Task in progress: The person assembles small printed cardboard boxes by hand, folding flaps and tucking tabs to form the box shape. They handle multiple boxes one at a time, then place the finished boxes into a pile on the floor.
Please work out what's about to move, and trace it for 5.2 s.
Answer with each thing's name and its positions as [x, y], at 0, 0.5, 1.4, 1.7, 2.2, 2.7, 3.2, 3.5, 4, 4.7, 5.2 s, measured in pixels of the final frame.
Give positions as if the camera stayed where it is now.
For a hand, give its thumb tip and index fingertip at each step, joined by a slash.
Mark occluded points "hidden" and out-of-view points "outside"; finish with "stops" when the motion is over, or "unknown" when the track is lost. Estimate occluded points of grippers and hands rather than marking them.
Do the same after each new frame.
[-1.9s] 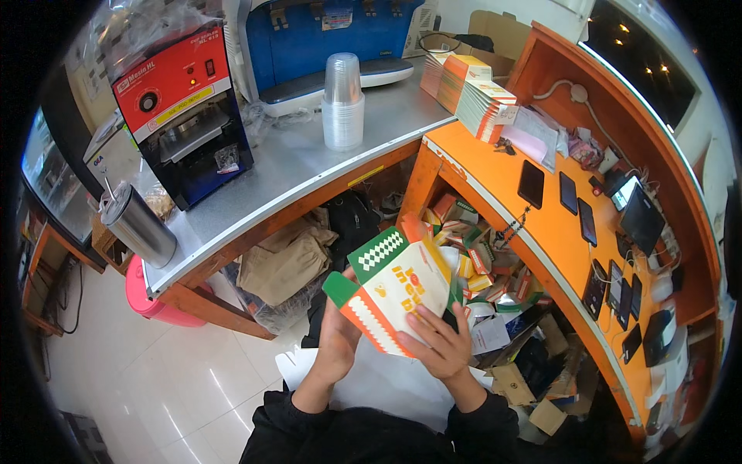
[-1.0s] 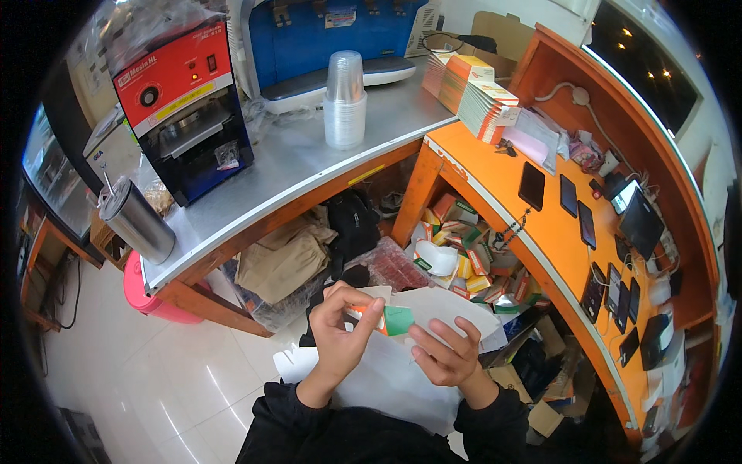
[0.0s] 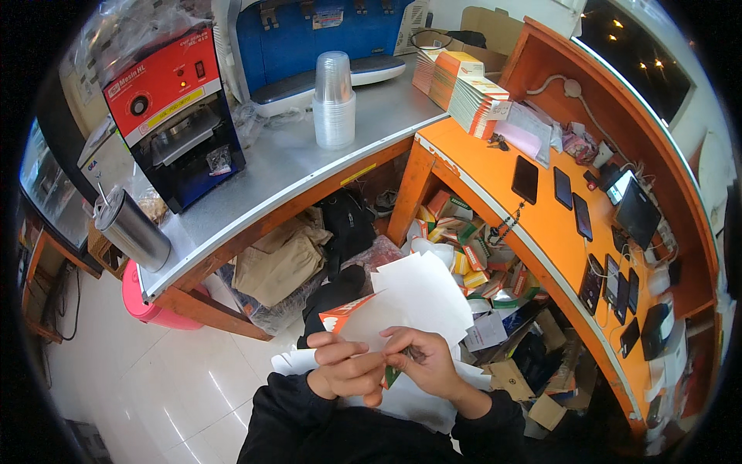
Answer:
printed cardboard food box: [406, 307] [389, 299] [391, 279] [381, 280] [373, 282] [380, 262] [348, 259] [340, 261] [349, 315] [352, 300] [371, 286]
left hand: [384, 385]/[377, 370] [345, 315]/[328, 268] [383, 298]/[391, 290] [380, 308]/[386, 295] [380, 322]/[385, 305] [377, 297]/[384, 286] [390, 301]/[379, 273] [387, 307]/[382, 289] [405, 319]/[397, 301] [402, 317]/[395, 299] [399, 308]/[396, 285]
right hand: [381, 363]/[384, 354] [421, 328]/[420, 319] [463, 335]/[462, 338] [460, 340]/[466, 336] [456, 331]/[466, 322] [459, 307]/[487, 288] [415, 318]/[426, 312] [426, 313]/[436, 314] [422, 309]/[432, 315] [400, 337]/[411, 307] [414, 372]/[390, 355]

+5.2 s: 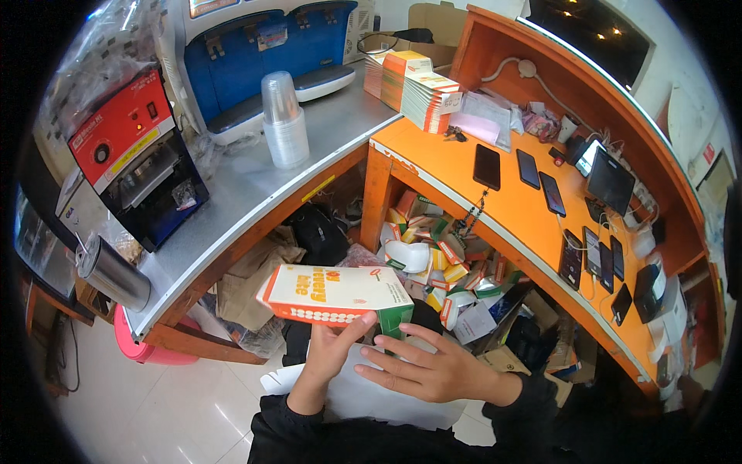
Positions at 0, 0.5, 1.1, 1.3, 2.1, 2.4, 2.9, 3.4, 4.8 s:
printed cardboard food box: [336, 297] [408, 260] [408, 282] [402, 285] [389, 289] [392, 268] [377, 339] [370, 333] [471, 254]
left hand: [367, 315]/[361, 293] [367, 344]/[381, 303] [372, 303]/[365, 309] [382, 317]/[375, 321] [366, 307]/[366, 287] [370, 301]/[369, 282] [391, 320]/[390, 308] [386, 320]/[384, 306] [357, 377]/[355, 355]
right hand: [392, 375]/[364, 362] [412, 332]/[404, 320] [398, 331]/[392, 329] [401, 334]/[398, 333] [414, 315]/[437, 291] [392, 322]/[401, 309] [411, 315]/[415, 312] [398, 319]/[400, 313] [478, 269]/[489, 263]

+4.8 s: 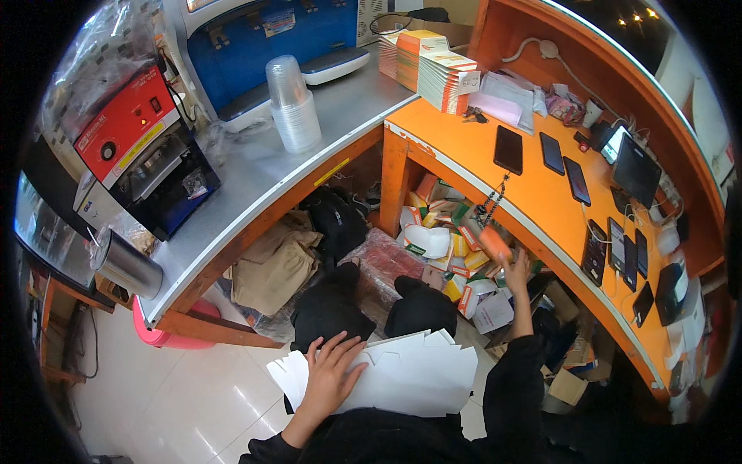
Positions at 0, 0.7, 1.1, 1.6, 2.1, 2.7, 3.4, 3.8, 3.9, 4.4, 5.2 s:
printed cardboard food box: [406, 374] [406, 374] [369, 378] [376, 378] [389, 368] [389, 272] [345, 307] [339, 300] [337, 296] [315, 289] [394, 285]
left hand: [364, 368]/[364, 344] [360, 371]/[363, 356] [351, 381]/[351, 370] [357, 364]/[352, 357] [356, 354]/[339, 338] [344, 335]/[340, 310] [368, 331]/[362, 322] [370, 333]/[362, 326] [371, 332]/[362, 326] [365, 323]/[353, 309] [310, 305]/[322, 276]
right hand: [498, 257]/[511, 252] [375, 377]/[368, 345] [366, 380]/[365, 366] [393, 352]/[392, 335] [426, 329]/[432, 325] [397, 344]/[390, 342] [390, 322]/[393, 321] [388, 328]/[389, 327] [387, 330]/[388, 328] [361, 336]/[362, 308] [379, 345]/[366, 333]

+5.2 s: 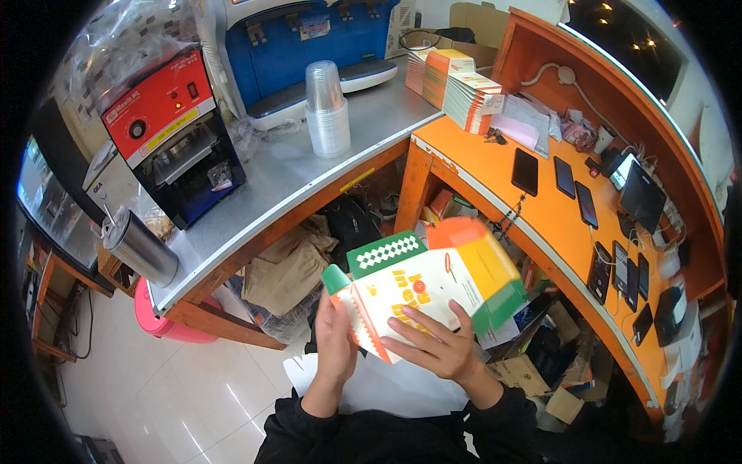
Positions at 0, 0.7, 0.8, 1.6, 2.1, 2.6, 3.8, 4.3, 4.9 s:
printed cardboard food box: [420, 290] [422, 308] [421, 310] [415, 318] [367, 318] [431, 287] [359, 286] [373, 273] [338, 273]
left hand: [340, 304]/[350, 277] [373, 312]/[373, 309] [369, 310]/[368, 307] [409, 353]/[405, 352] [332, 361]/[347, 349] [403, 323]/[395, 291] [358, 319]/[364, 307] [373, 316]/[380, 302] [394, 314]/[380, 290]
right hand: [401, 347]/[391, 335] [420, 320]/[424, 319] [415, 328]/[419, 328] [413, 353]/[414, 341] [393, 357]/[378, 337] [473, 306]/[478, 292] [443, 330]/[449, 326] [459, 300]/[483, 267] [421, 327]/[425, 323]

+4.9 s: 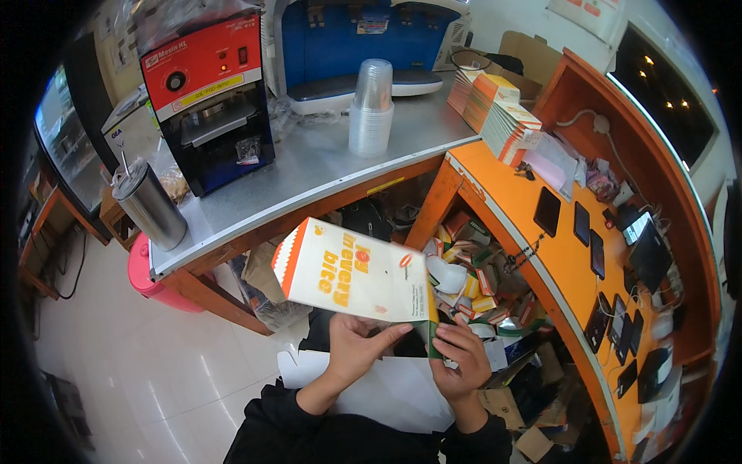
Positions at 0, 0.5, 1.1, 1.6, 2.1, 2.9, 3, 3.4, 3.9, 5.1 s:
printed cardboard food box: [357, 276] [356, 337] [358, 327] [358, 293] [475, 267] [479, 273] [478, 274] [482, 316] [460, 257] [442, 279]
left hand: [405, 328]/[396, 301] [407, 337]/[406, 319] [411, 345]/[404, 324] [409, 319]/[399, 302] [411, 284]/[447, 308] [466, 318]/[463, 315] [467, 323]/[465, 318] [434, 325]/[445, 304] [433, 285]/[435, 268] [436, 335]/[446, 317]
right hand: [427, 345]/[434, 342] [431, 333]/[443, 335] [422, 333]/[435, 335] [402, 340]/[422, 303] [428, 355]/[424, 324] [468, 333]/[476, 322] [468, 334]/[477, 321] [528, 286]/[543, 260] [439, 318]/[453, 302] [456, 327]/[466, 308]

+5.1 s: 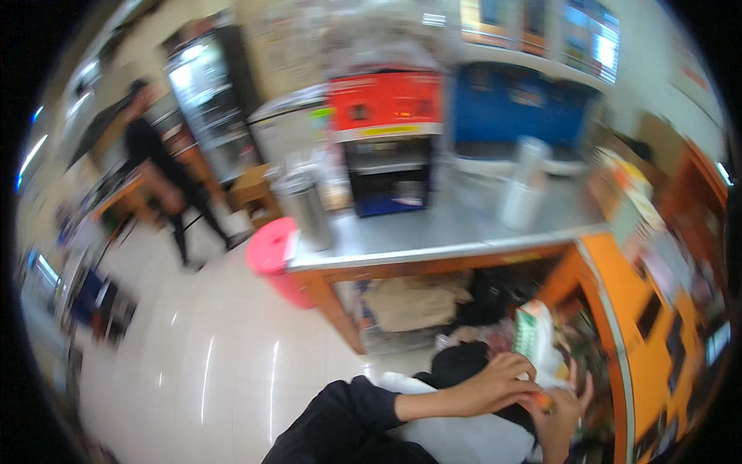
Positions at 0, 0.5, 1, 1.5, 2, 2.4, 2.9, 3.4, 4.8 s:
stack of flat cardboard box blanks: [458, 432] [458, 432] [458, 432] [450, 429] [457, 445] [459, 439] [657, 367] [662, 373] [604, 393]
left hand: [518, 401]/[533, 388] [414, 394]/[415, 372] [474, 417]/[493, 406] [424, 402]/[430, 381] [421, 431]/[432, 409] [418, 420]/[429, 422] [526, 429]/[537, 400] [578, 337]/[569, 336] [563, 375]/[564, 362]
right hand: [536, 401]/[551, 387] [558, 361]/[561, 358] [533, 419]/[545, 393] [455, 423]/[477, 397] [452, 431]/[470, 409] [467, 439]/[471, 437] [630, 398]/[634, 395] [666, 396]/[682, 379] [616, 396]/[619, 377]

